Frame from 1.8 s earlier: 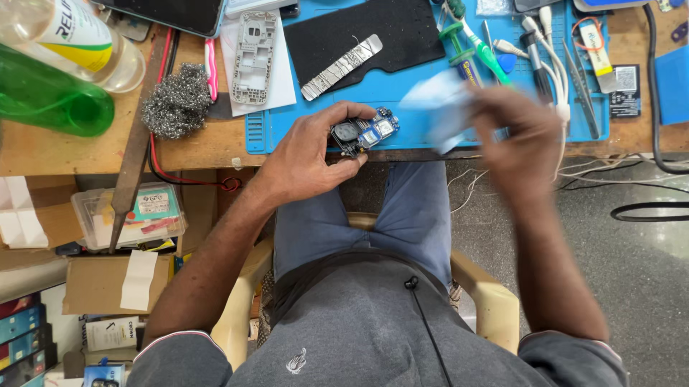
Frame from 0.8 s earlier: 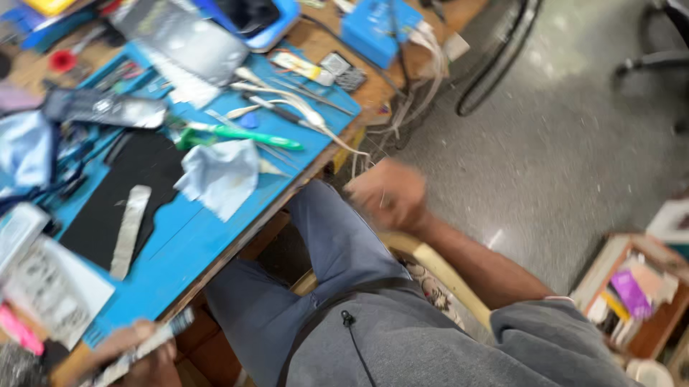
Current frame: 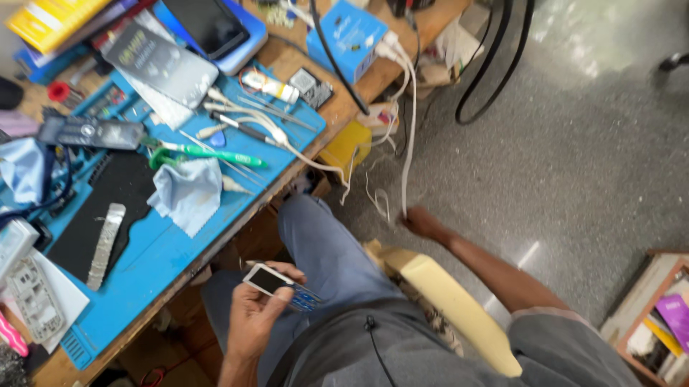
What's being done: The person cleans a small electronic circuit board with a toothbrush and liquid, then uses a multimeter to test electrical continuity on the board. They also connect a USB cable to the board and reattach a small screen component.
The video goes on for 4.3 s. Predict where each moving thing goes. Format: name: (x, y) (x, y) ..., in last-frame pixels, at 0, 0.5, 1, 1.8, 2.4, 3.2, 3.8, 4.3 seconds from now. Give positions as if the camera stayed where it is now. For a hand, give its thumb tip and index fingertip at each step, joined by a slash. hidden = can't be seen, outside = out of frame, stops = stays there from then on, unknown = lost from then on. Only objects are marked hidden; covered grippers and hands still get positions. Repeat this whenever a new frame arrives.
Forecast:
small blue phone circuit board with screen: (282, 288) (373, 222) (270, 217) (239, 255) (278, 255) (264, 258) (266, 235) (280, 220)
white USB cable: (409, 161) (455, 176) (387, 225) outside outside (500, 329) (464, 228) (465, 232)
left hand: (291, 290)/(295, 275) (378, 229)/(385, 225) (270, 212)/(274, 209) (249, 255)/(251, 246) (283, 256)/(285, 247) (280, 255)/(270, 252) (286, 239)/(276, 232) (277, 241)/(247, 209)
right hand: (384, 215)/(393, 215) (411, 275)/(386, 254) (562, 166)/(556, 157) (353, 205)/(341, 194) (335, 263)/(333, 256) (329, 267)/(324, 267) (320, 251)/(311, 245) (337, 230)/(336, 221)

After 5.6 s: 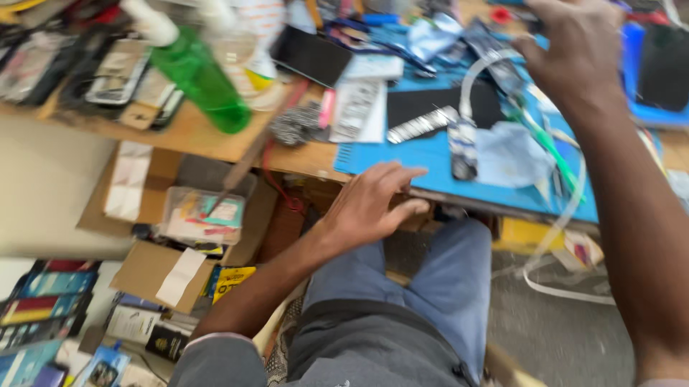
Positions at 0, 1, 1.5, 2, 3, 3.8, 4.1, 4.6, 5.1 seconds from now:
multimeter probe with red lead: (293, 202) (360, 234) (342, 268) (527, 209) (516, 129) (512, 130) stops
multimeter probe with black lead: hidden (372, 233) (368, 279) (336, 126) (421, 123) (432, 123) (432, 122) (431, 121) (425, 125)
left hand: (417, 202)/(415, 169) (324, 235)/(339, 210) (345, 264)/(365, 273) (372, 129)/(386, 125) (448, 135)/(440, 125) (451, 134)/(444, 123) (450, 134)/(443, 122) (450, 135)/(443, 124) (446, 136)/(440, 129)

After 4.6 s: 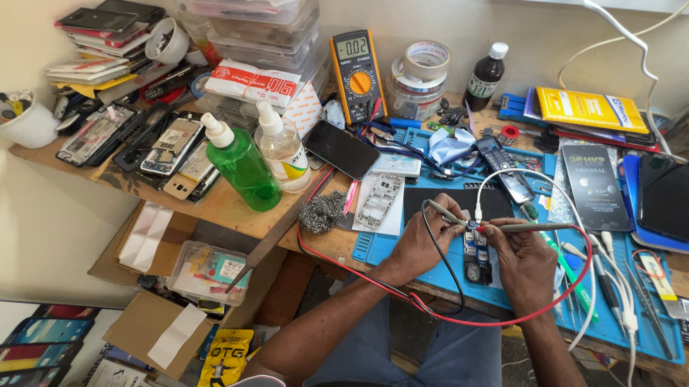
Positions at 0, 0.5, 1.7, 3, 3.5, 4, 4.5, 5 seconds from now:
multimeter probe with red lead: (524, 228) (520, 230) (534, 243) (518, 253) (515, 253) (514, 254) (521, 253) (523, 253)
multimeter probe with black lead: (445, 212) (439, 214) (429, 214) (444, 241) (445, 244) (448, 245) (461, 245) (462, 246)
left hand: (463, 227)/(456, 216) (459, 227)/(453, 219) (461, 219)/(459, 212) (465, 241)/(466, 227) (464, 241)/(466, 229) (458, 240)/(466, 227) (468, 245)/(472, 227) (469, 246)/(473, 228)
right hand: (489, 230)/(492, 224) (486, 230)/(489, 227) (505, 232)/(511, 224) (488, 238)/(491, 231) (486, 237)/(489, 231) (486, 238)/(489, 231) (489, 239)/(494, 231) (491, 238)/(496, 231)

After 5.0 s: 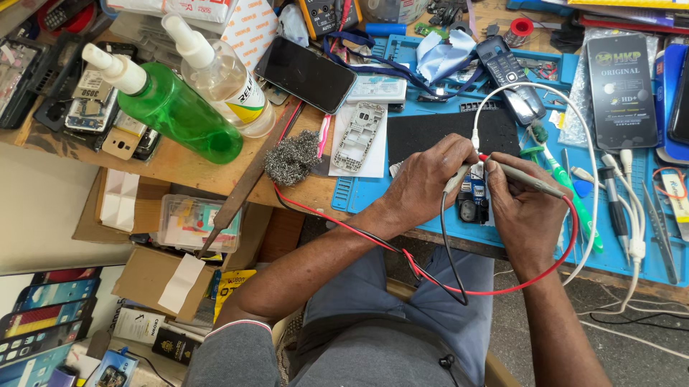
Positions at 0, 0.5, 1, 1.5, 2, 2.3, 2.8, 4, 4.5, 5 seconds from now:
multimeter probe with red lead: (524, 178) (526, 177) (520, 176) (521, 175) (519, 176) (519, 175) (519, 178) (528, 187) (515, 197) (514, 197)
multimeter probe with black lead: (456, 177) (456, 178) (446, 178) (442, 177) (443, 178) (442, 178) (450, 177) (414, 147) (422, 149) (423, 149)
left hand: (464, 176)/(469, 157) (463, 174)/(470, 157) (458, 171)/(467, 156) (461, 171)/(463, 159) (460, 171)/(463, 159) (460, 171)/(463, 158) (464, 169)/(467, 156) (452, 156)/(451, 144) (454, 164)/(449, 155) (453, 164)/(450, 156)
right hand: (489, 165)/(495, 156) (491, 164)/(496, 156) (488, 164)/(491, 156) (486, 163)/(490, 155) (485, 164)/(490, 156) (485, 164)/(490, 154) (486, 164)/(491, 154) (494, 170)/(503, 155) (483, 179)/(485, 170) (481, 179)/(483, 169)

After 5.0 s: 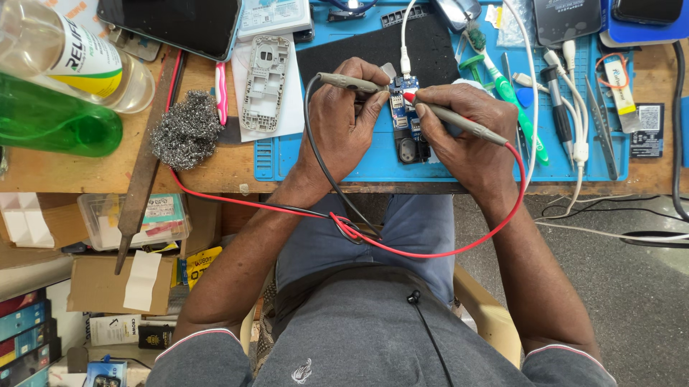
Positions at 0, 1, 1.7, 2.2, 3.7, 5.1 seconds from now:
multimeter probe with black lead: (352, 83) (365, 79) (354, 78) (370, 107) (376, 117) (399, 111)
left hand: (389, 94)/(384, 85) (394, 89)/(387, 78) (388, 86)/(385, 76) (399, 97)/(397, 84) (399, 102)/(401, 89) (411, 98)/(403, 78)

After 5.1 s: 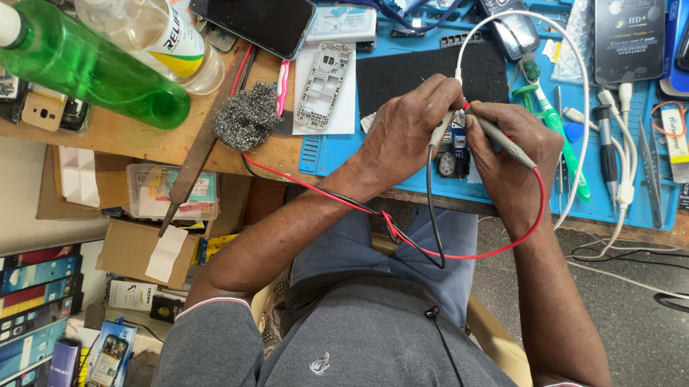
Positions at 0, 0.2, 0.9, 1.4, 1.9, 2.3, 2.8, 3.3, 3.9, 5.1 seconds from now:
multimeter probe with black lead: (441, 129) (442, 130) (427, 131) (417, 132) (414, 133) (418, 134) (422, 133) (436, 131) stops
left hand: (455, 118)/(452, 98) (456, 118)/(452, 101) (445, 117)/(447, 105) (439, 119)/(443, 106) (439, 121)/(443, 108) (441, 119)/(444, 108) (443, 118)/(446, 108) (446, 117)/(450, 102) stops

